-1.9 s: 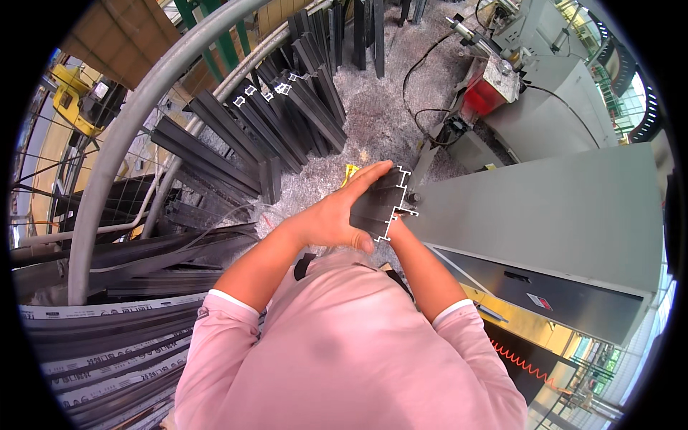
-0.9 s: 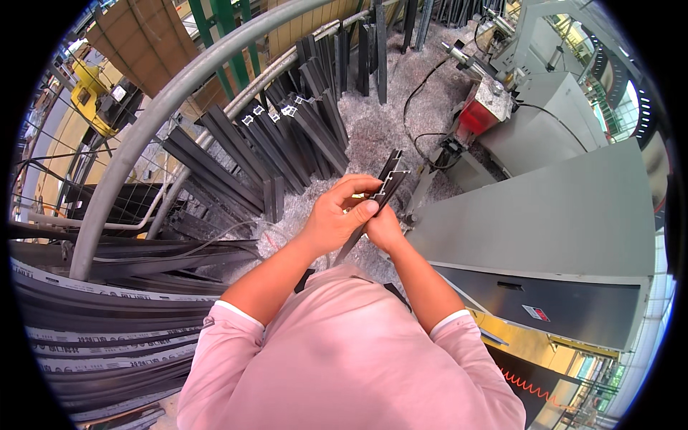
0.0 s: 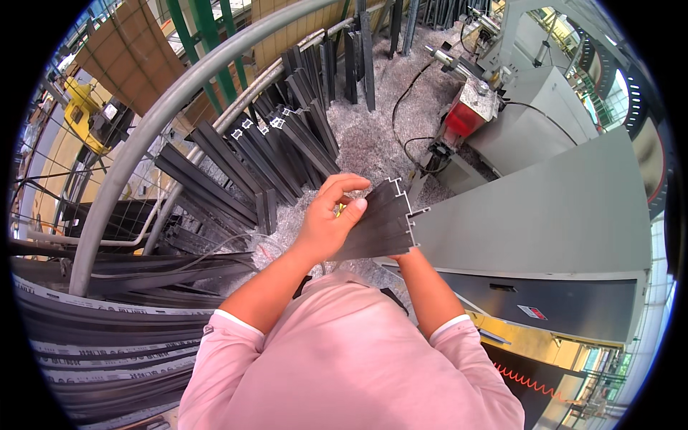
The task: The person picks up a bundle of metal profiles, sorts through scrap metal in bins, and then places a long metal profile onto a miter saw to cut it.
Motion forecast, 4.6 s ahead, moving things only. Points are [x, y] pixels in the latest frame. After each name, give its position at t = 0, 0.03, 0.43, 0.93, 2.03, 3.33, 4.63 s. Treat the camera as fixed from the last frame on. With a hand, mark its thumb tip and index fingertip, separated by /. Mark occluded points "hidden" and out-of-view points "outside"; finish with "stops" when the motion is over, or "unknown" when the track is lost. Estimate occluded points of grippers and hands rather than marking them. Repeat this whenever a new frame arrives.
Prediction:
dark gray aluminum profile: [376, 225] [378, 226] [378, 231] [382, 233] [323, 217] [406, 274] [505, 376]
left hand: [363, 203]/[366, 187] [365, 203]/[368, 188] [370, 198]/[379, 191] [373, 197]/[384, 191] [273, 188]/[282, 184] [401, 288]/[409, 263] [535, 364]/[535, 360]
right hand: [367, 221]/[360, 209] [369, 218]/[362, 207] [369, 205]/[362, 198] [367, 201]/[362, 193] [363, 253]/[364, 250] [432, 282]/[415, 274] [465, 394]/[481, 396]

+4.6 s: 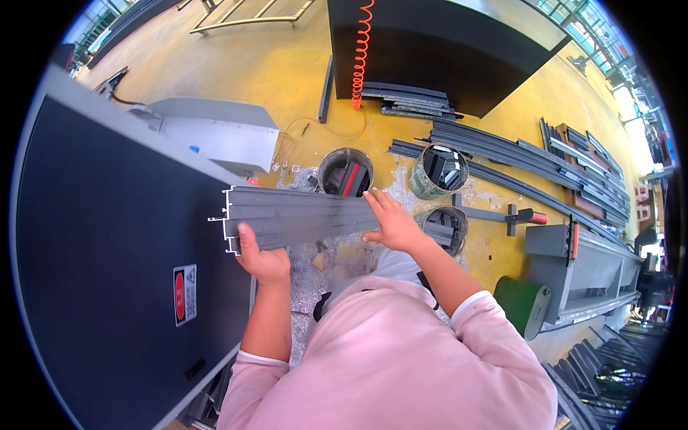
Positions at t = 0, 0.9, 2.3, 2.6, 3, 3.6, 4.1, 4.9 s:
dark gray aluminum profile: [306, 217] [421, 82] [293, 57] [242, 26] [203, 22] [184, 1] outside [131, 22]
left hand: [243, 225]/[245, 202] [292, 134]/[279, 132] [236, 84]/[236, 91] [196, 75]/[197, 80] [184, 88]/[186, 90] [131, 68]/[132, 70] [136, 72]/[137, 73] [128, 22]/[129, 22]
right hand: [367, 235]/[369, 195] [428, 82]/[428, 83] [307, 56]/[312, 57] [254, 23]/[257, 24] [213, 19]/[217, 18] outside outside [142, 13]/[144, 13]

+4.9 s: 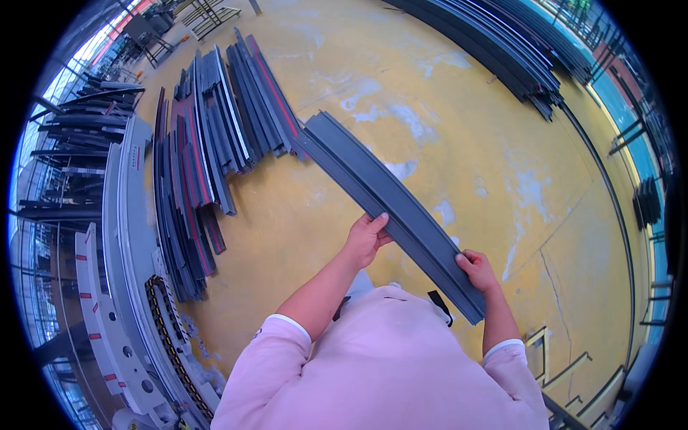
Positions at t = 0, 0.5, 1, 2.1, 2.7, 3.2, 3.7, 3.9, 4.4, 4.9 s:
dark gray aluminum profile: [398, 210] [303, 75] [305, 62] [280, 8] outside outside outside outside outside outside
left hand: [385, 213]/[390, 211] [309, 81]/[303, 80] [304, 62]/[296, 65] [281, 7]/[275, 10] outside outside outside outside outside outside
right hand: [460, 255]/[461, 263] [473, 184]/[472, 192] [451, 99]/[453, 98] [358, 3]/[358, 5] outside outside outside outside outside outside

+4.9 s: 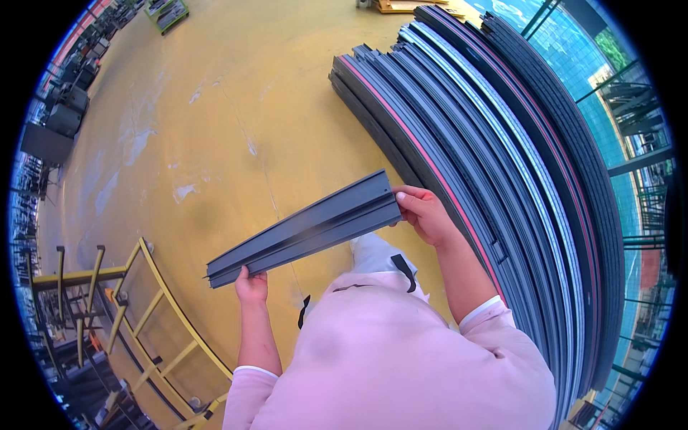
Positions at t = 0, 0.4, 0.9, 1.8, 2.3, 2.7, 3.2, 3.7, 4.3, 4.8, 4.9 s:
dark gray aluminum profile: [301, 231] [241, 130] [210, 61] outside outside outside outside outside outside stops
left hand: [243, 266]/[247, 259] [218, 192]/[220, 189] [202, 110]/[204, 108] outside outside outside outside outside outside stops
right hand: [400, 193]/[384, 192] [262, 67]/[257, 70] [205, 18]/[202, 16] outside outside outside outside outside outside outside outside

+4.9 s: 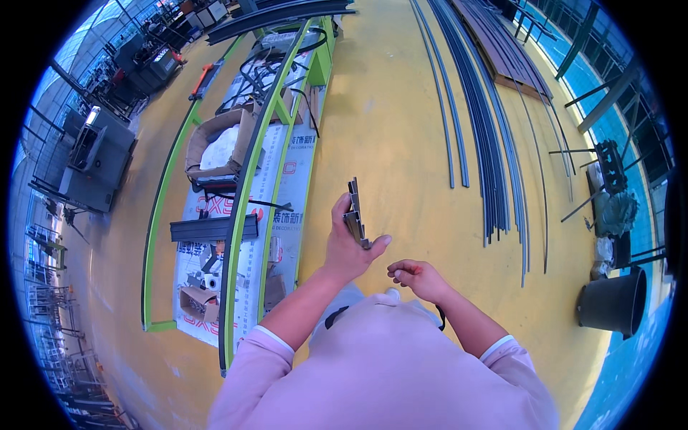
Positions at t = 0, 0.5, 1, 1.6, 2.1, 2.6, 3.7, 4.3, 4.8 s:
dark gray aluminum profile: [355, 217] [362, 66] [382, 16] outside outside outside outside outside outside
left hand: [385, 240]/[346, 199] [382, 78]/[357, 57] [395, 24]/[378, 11] outside outside outside outside outside outside
right hand: [399, 271]/[391, 268] [454, 189]/[453, 191] [457, 159]/[459, 162] [449, 59]/[450, 62] [450, 57]/[450, 59] [438, 1]/[438, 3] outside outside outside

